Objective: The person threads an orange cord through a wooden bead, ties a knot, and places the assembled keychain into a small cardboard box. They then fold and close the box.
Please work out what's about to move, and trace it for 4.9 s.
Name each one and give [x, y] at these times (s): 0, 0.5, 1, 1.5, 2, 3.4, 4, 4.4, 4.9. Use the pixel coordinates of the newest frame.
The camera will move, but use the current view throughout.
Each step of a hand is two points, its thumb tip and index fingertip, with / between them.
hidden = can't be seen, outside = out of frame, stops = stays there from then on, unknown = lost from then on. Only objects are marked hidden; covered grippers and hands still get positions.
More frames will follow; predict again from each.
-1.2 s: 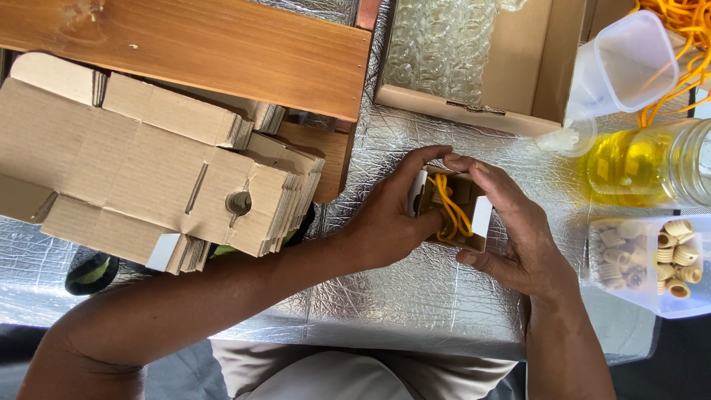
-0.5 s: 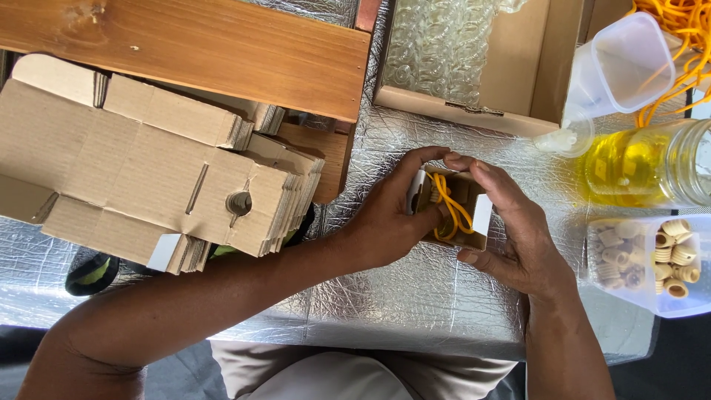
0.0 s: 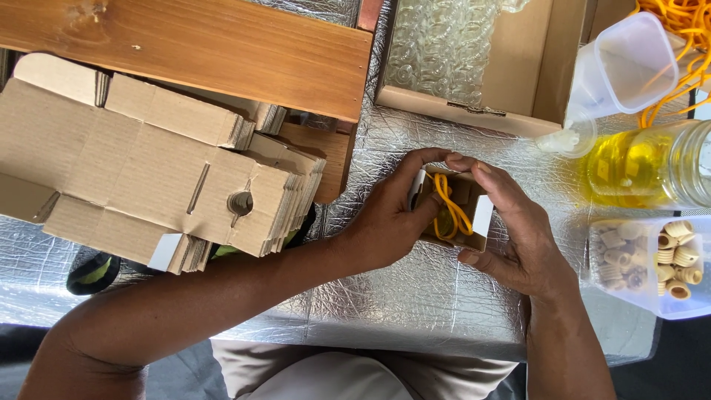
keychain with orange cord: [450, 210] [447, 211] [441, 192] [460, 182] hidden hidden hidden hidden hidden
left hand: [437, 193]/[450, 157] [433, 190]/[448, 156] [428, 174]/[447, 139] [466, 248]/[453, 133] [468, 242]/[465, 141] [470, 245]/[485, 166] [475, 265]/[488, 170] [472, 267]/[487, 174] [469, 265]/[485, 184]
right hand: [459, 253]/[473, 168] [453, 251]/[472, 171] [441, 248]/[448, 176] [454, 233]/[485, 164] [450, 232]/[470, 174] [476, 235]/[484, 202] [482, 236]/[475, 204] stops

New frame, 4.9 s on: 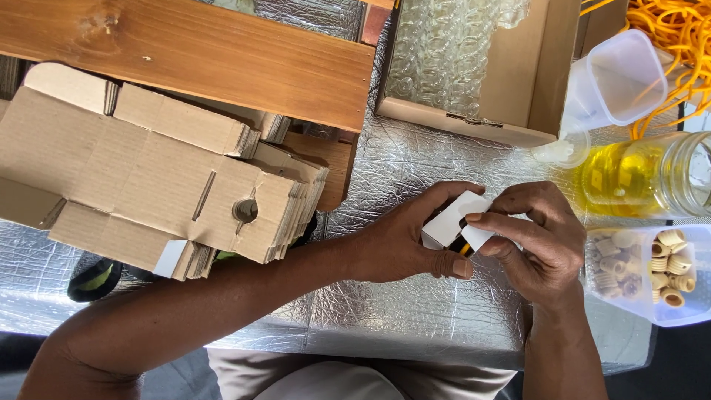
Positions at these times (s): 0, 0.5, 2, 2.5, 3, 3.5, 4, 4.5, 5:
small white cardboard box: [458, 223] [456, 224] [458, 221] [469, 222] [467, 228] [471, 236] [453, 222] [459, 220] [461, 229]
left hand: [468, 272]/[484, 193] [471, 273]/[484, 189] [461, 249]/[465, 165] [464, 242]/[476, 196] [465, 239]/[467, 216] [470, 252]/[464, 220] [460, 209]/[448, 199] [451, 188]/[445, 188] [448, 192]/[443, 194]
right hand: [484, 242]/[475, 214] [480, 233]/[472, 220] [482, 230]/[471, 177] [502, 219]/[482, 181] [492, 220]/[475, 188] [482, 228]/[468, 203] [456, 235]/[464, 186] [463, 249]/[492, 175] [448, 257]/[480, 191]

